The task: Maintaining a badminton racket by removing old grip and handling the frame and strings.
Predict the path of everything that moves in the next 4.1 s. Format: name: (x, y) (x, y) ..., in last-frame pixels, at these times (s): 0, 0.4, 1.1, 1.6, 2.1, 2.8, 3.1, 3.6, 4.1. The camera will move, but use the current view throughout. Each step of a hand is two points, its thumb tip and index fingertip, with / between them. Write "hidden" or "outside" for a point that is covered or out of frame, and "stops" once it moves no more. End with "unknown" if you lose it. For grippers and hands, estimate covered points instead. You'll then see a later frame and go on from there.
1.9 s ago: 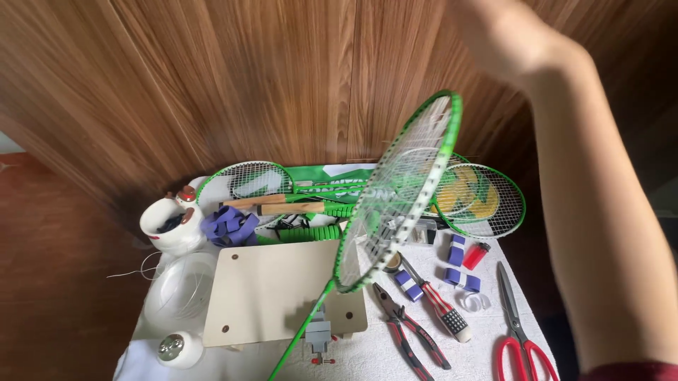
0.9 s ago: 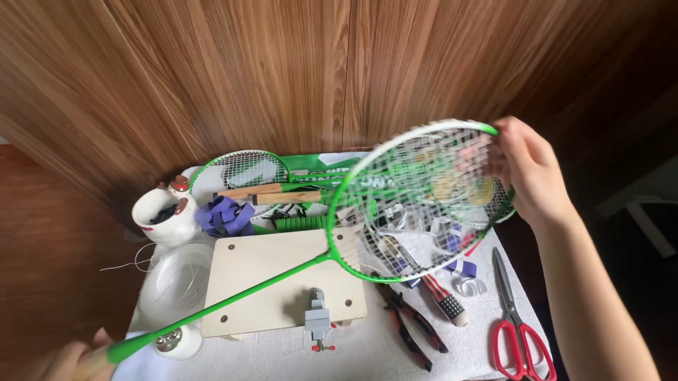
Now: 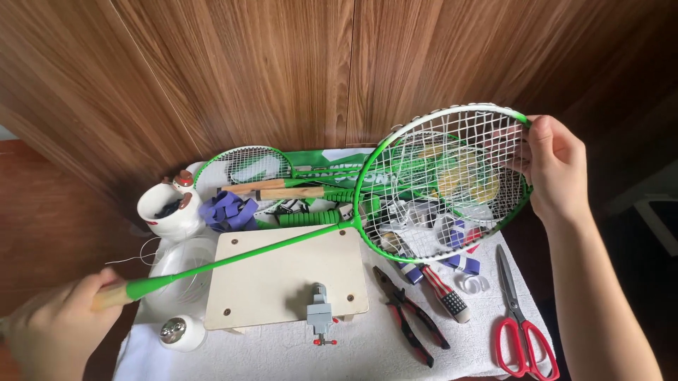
green and white badminton racket with bare wooden handle: (356, 222) (375, 235) (382, 275) (376, 274) (386, 291) (348, 292) (342, 291) (341, 297) (354, 298)
left hand: (111, 275)/(93, 298) (141, 276)/(106, 281) (175, 311)/(148, 310) (180, 311)/(141, 329) (181, 313)/(147, 328) (143, 320)/(102, 338) (138, 310)/(105, 319) (141, 316)/(115, 316) (185, 317)/(183, 280)
right hand: (541, 119)/(512, 130) (547, 151)/(526, 154) (378, 330)/(375, 326) (314, 357)/(306, 339) (354, 319)/(360, 291) (501, 321)/(473, 284) (471, 309)/(469, 280) (470, 317)/(478, 286) (480, 321)/(488, 289)

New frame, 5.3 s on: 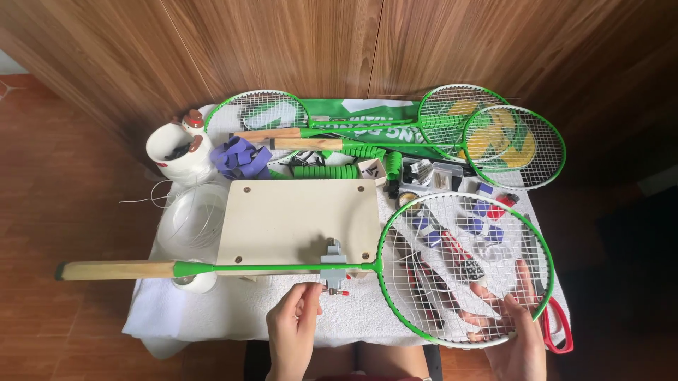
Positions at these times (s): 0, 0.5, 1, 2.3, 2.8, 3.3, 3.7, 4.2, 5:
left hand: (318, 292)/(319, 286) (305, 284)/(310, 275) (292, 267)/(308, 263) (300, 302)/(324, 289) (338, 313)/(348, 292) (330, 318)/(320, 289) (336, 316)/(337, 302) (323, 310)/(324, 289) (331, 318)/(329, 286)
right hand: (510, 301)/(522, 272) (511, 302)/(519, 270) (506, 300)/(508, 268) (513, 296)/(520, 269) (515, 298)/(524, 271) (516, 295)/(523, 269) (516, 298)/(523, 272) stops

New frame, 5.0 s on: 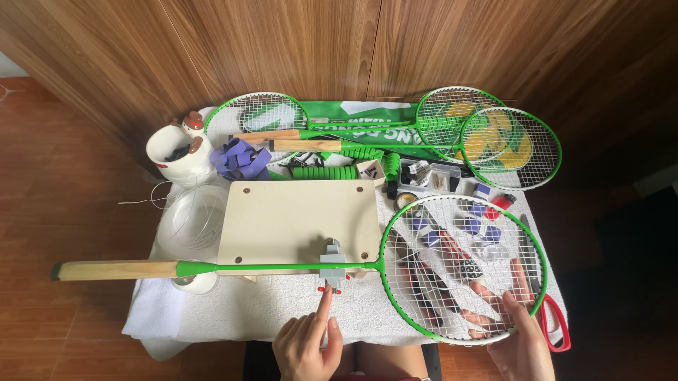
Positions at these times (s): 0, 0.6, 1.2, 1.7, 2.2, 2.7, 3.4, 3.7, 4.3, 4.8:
green and white badminton racket with bare wooden handle: (379, 265) (377, 269) (374, 272) (364, 269) (362, 270) (361, 271) (359, 273) (363, 272) (364, 271) (356, 272)
left hand: (329, 318)/(327, 287) (281, 302)/(288, 287) (274, 275)/(297, 269) (263, 273)/(286, 269) (262, 272)/(285, 266) (275, 301)/(287, 308) (324, 322)/(339, 296) (346, 325)/(345, 302) (355, 299)/(353, 307) (351, 302)/(337, 320)
right hand: (510, 300)/(515, 272) (512, 298)/(521, 270) (509, 297)/(521, 271) (494, 299)/(506, 267) (492, 308)/(502, 271) (495, 306)/(502, 269) (494, 306)/(502, 278) (494, 308)/(502, 275) (498, 306)/(505, 267) (491, 307)/(496, 268)

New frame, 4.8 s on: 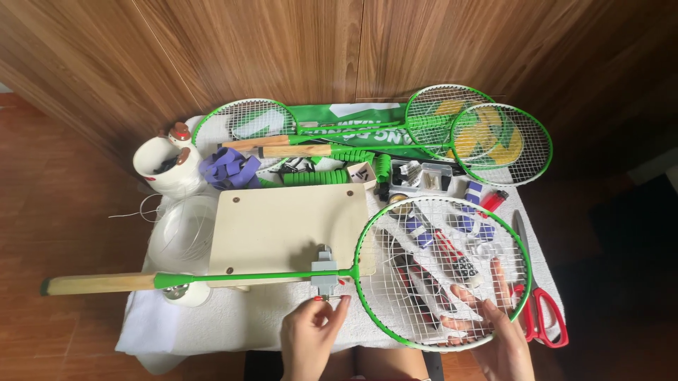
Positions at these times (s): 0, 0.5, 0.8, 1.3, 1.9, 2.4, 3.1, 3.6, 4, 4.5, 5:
green and white badminton racket with bare wooden handle: (354, 272) (356, 271) (357, 271) (357, 271) (359, 273) (360, 277) (354, 283) (351, 289) (353, 285) (351, 276) (358, 283)
small cream wooden stand: (291, 232) (291, 232) (291, 232) (291, 232) (291, 232) (291, 232) (292, 243) (284, 254) (290, 252) (290, 242) (298, 243)
left hand: (349, 302)/(336, 321) (341, 295)/(320, 301) (334, 299)/(321, 301) (315, 293)/(347, 302) (321, 294)/(330, 311) (330, 297)/(321, 303) (279, 277)/(279, 274) (273, 275)/(266, 278) (277, 272)/(269, 268) (270, 271)/(293, 274) (370, 317)/(346, 246)
right hand: (489, 303)/(494, 264) (493, 306)/(499, 269) (494, 305)/(499, 266) (495, 305)/(499, 267) (496, 305)/(499, 266) (497, 307)/(500, 279) (516, 299)/(506, 270) (513, 283)/(501, 257) (514, 284)/(502, 257) (528, 267)/(524, 249) (524, 253)/(505, 241)

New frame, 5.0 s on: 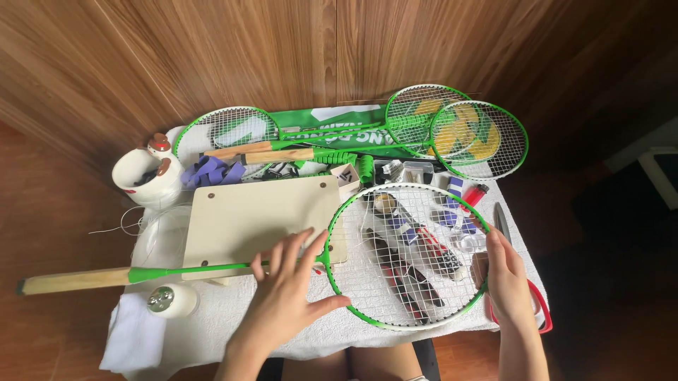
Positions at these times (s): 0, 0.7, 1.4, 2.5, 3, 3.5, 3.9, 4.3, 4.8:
left hand: (345, 300)/(320, 231) (346, 293)/(315, 225) (244, 320)/(201, 252) (149, 308)/(136, 278) (143, 327)/(136, 300) (195, 342)/(196, 259) (292, 191)/(293, 171) (333, 203)/(334, 201) (330, 206)/(328, 203)
right hand: (493, 234)/(477, 226) (503, 232)/(490, 223) (533, 310)/(520, 288) unknown

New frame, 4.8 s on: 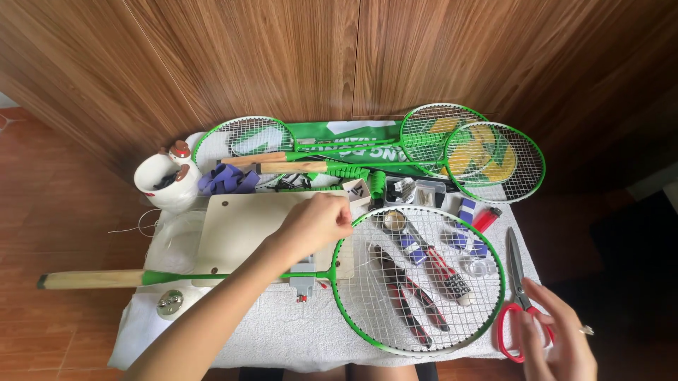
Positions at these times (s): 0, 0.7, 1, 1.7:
left hand: (345, 226)/(343, 223) (340, 293)/(338, 286) (377, 352)/(376, 343) (370, 345)/(372, 346)
right hand: (529, 312)/(538, 288) (395, 349)/(396, 328) (432, 348)/(432, 325) (426, 359)/(418, 343)

